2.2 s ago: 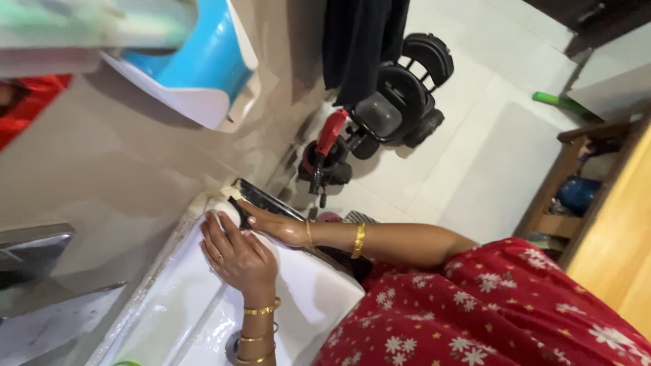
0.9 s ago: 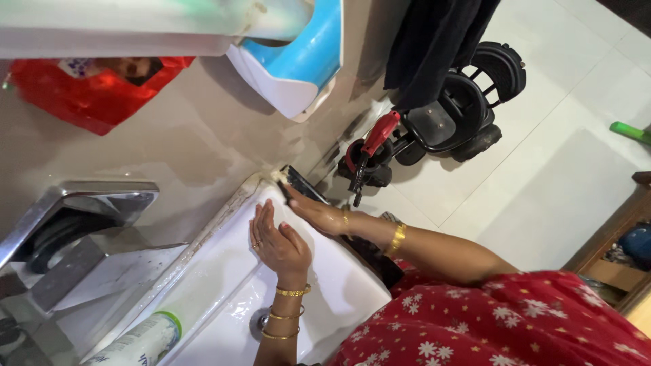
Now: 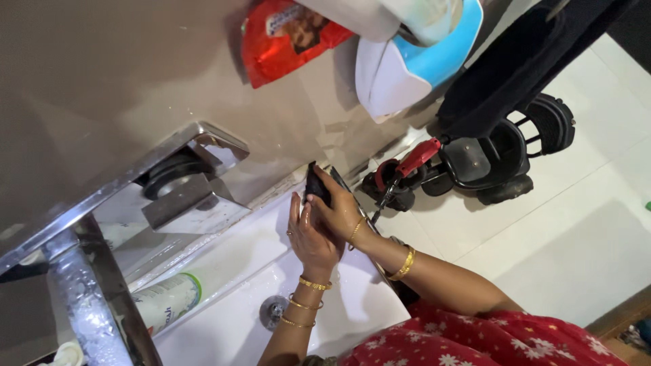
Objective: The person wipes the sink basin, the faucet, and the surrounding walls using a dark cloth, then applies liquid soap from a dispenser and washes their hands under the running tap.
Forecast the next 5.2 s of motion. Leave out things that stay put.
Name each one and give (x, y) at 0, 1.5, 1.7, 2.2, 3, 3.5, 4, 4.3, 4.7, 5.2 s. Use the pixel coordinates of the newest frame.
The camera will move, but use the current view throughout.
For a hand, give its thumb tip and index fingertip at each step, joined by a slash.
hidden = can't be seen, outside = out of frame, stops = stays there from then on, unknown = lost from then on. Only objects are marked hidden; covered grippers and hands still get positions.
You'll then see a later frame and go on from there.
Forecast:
dark cleaning cloth: (316, 186) (289, 206) (324, 197) (325, 183) (339, 248) (330, 234) (327, 244) (293, 273) (276, 287) (283, 279)
left hand: (318, 219)/(306, 204) (216, 356)/(203, 346) (239, 327)/(232, 316) (286, 321)/(282, 308) (347, 359)/(335, 324) outside/(314, 342) (268, 334)/(254, 309) (219, 356)/(204, 337) outside/(163, 354) (164, 358)/(138, 345)
right hand: (312, 196)/(317, 167) (303, 231)/(281, 213) (321, 215)/(309, 195) (328, 198)/(330, 175) (357, 265)/(338, 244) (344, 250)/(327, 232) (338, 262)/(331, 241) (304, 274)/(305, 268) (288, 283)/(273, 271) (294, 292)/(287, 284)

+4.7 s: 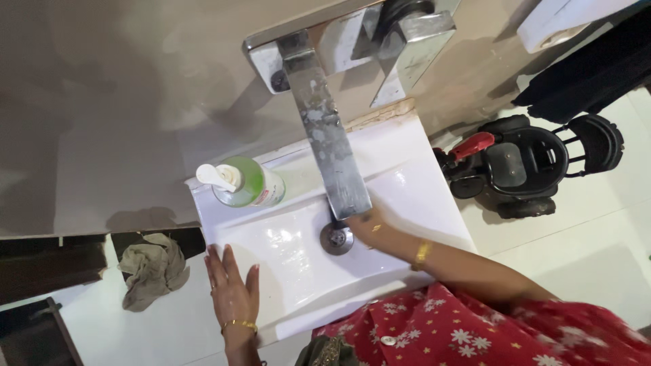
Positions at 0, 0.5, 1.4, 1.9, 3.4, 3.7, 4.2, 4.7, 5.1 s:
dark cleaning cloth: (337, 219) (352, 207) (403, 254) (339, 201) (308, 129) (330, 188) (346, 185) (347, 6) (256, 46)
left hand: (255, 267)/(228, 248) (229, 251)/(207, 233) (223, 250)/(203, 234) (237, 245)/(202, 237) (233, 242)/(212, 241) (235, 239)/(209, 236) (242, 239)/(204, 234) stops
right hand: (348, 218)/(337, 203) (362, 221)/(355, 213) (401, 260)/(407, 252) (338, 226)/(331, 218) (336, 131)/(308, 131) (353, 182)/(330, 185) (368, 183)/(350, 180) (376, 27)/(370, 11) (300, 64)/(288, 42)

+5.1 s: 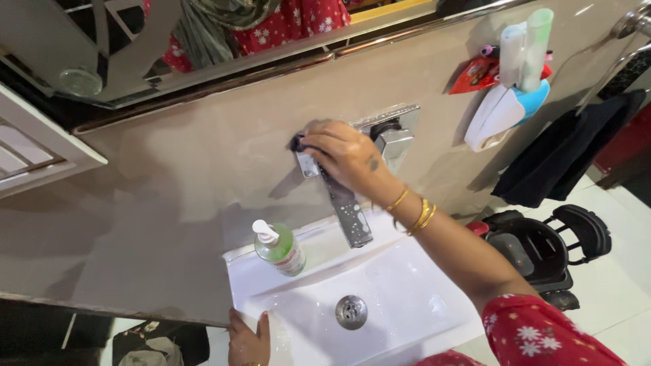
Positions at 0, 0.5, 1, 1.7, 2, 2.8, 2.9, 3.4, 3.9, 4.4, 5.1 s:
dark cleaning cloth: (298, 143) (343, 148) (286, 171) (360, 188) (412, 187) (382, 139) (389, 138) (381, 186) (391, 176) (399, 123) (322, 137)
left hand: (266, 315)/(227, 311) (266, 313)/(230, 310) (265, 312)/(230, 309) (264, 313)/(229, 309) (264, 314)/(229, 309) (264, 314)/(225, 308) (264, 314)/(225, 308) (264, 315)/(224, 309) (264, 313)/(225, 309) (267, 312)/(229, 308) (276, 308)/(233, 298)
right hand: (323, 153)/(316, 141) (307, 184)/(341, 155) (280, 196)/(291, 162) (369, 203)/(362, 192) (401, 202)/(403, 182) (376, 133)/(389, 127) (380, 126)/(392, 126) (396, 162)/(382, 165) (371, 178)/(382, 176) (394, 132)/(405, 105) (333, 136)/(335, 129)

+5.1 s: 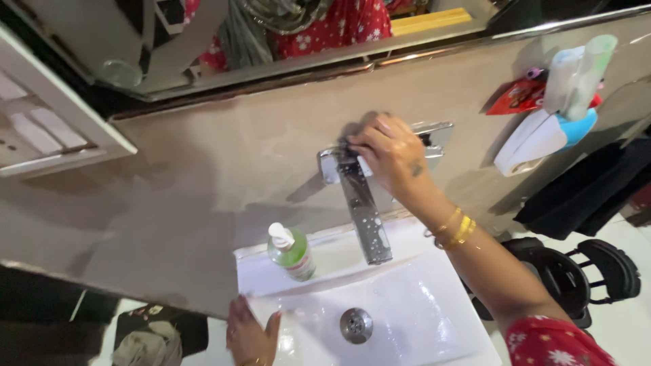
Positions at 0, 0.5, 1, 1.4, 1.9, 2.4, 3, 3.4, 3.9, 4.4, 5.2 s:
dark cleaning cloth: (349, 145) (369, 166) (234, 186) (198, 194) (157, 204) (399, 196) (401, 227) (331, 264) (397, 304) (407, 364) (324, 335)
green liquid soap pump bottle: (292, 253) (295, 250) (255, 330) (243, 350) (249, 328) (237, 318) (261, 264) stops
left hand: (280, 311)/(239, 294) (319, 264)/(286, 242) (286, 332)/(267, 327) (275, 356)/(249, 336) (280, 339)/(254, 318) (272, 323)/(241, 319) (287, 272)/(246, 258) (279, 299)/(229, 284) outside outside outside
right hand: (360, 145)/(363, 138) (356, 195)/(366, 177) (262, 176)/(254, 160) (257, 236)/(237, 232) (212, 210)/(179, 205) (385, 221)/(388, 203) (386, 256)/(398, 228) (340, 286)/(341, 256) (399, 307)/(395, 297) (403, 363)/(413, 357) (330, 336)/(325, 326)

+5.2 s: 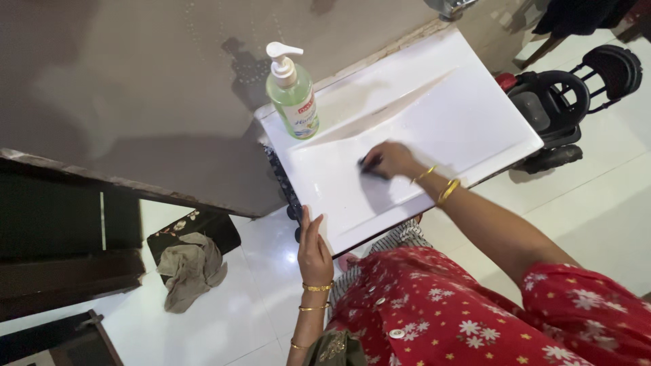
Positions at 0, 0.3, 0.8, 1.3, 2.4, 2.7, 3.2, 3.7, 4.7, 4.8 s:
dark cleaning cloth: (368, 166) (351, 184) (338, 202) (401, 165) stops
left hand: (317, 235)/(321, 215) (316, 235)/(315, 216) (319, 233)/(308, 212) (320, 237)/(311, 217) (381, 106)/(411, 104) (385, 108)/(402, 105) (383, 120)/(392, 113) (335, 28)/(336, 19) (238, 85)/(210, 58) (250, 83)/(226, 54)
right hand: (366, 177)/(360, 170) (354, 188)/(347, 183) (351, 200)/(344, 202) (422, 63)/(403, 65) (385, 110)/(386, 119) (395, 120)/(389, 130) (405, 118)/(394, 119) (376, 28)/(359, 23) (366, 106)/(361, 105) (390, 116)/(387, 114)

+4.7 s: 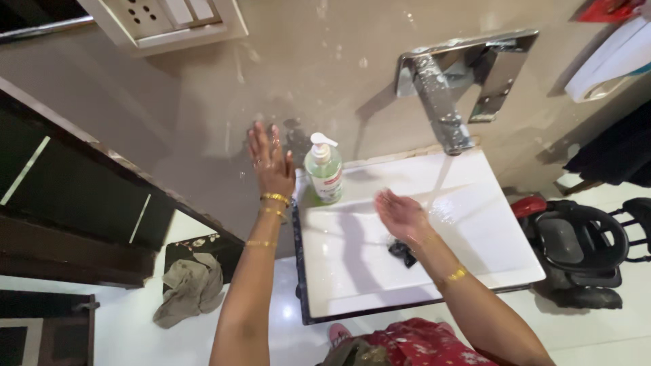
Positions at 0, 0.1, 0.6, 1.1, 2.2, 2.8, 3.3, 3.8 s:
green liquid soap pump bottle: (324, 173) (324, 173) (324, 173) (324, 173) (417, 246) (357, 202) (347, 180) (349, 177)
left hand: (290, 151)/(276, 128) (301, 151)/(290, 127) (331, 156)/(346, 137) (334, 184)/(343, 171) (394, 281)/(406, 261) (340, 165)/(334, 166) (334, 146)/(327, 143) (343, 151)/(332, 154)
right hand: (393, 193)/(388, 191) (414, 207)/(411, 204) (403, 154)/(388, 144) (420, 188)/(403, 180) (425, 180)/(415, 174) (463, 123)/(452, 111) (425, 188)/(407, 172) (415, 213)/(408, 216)

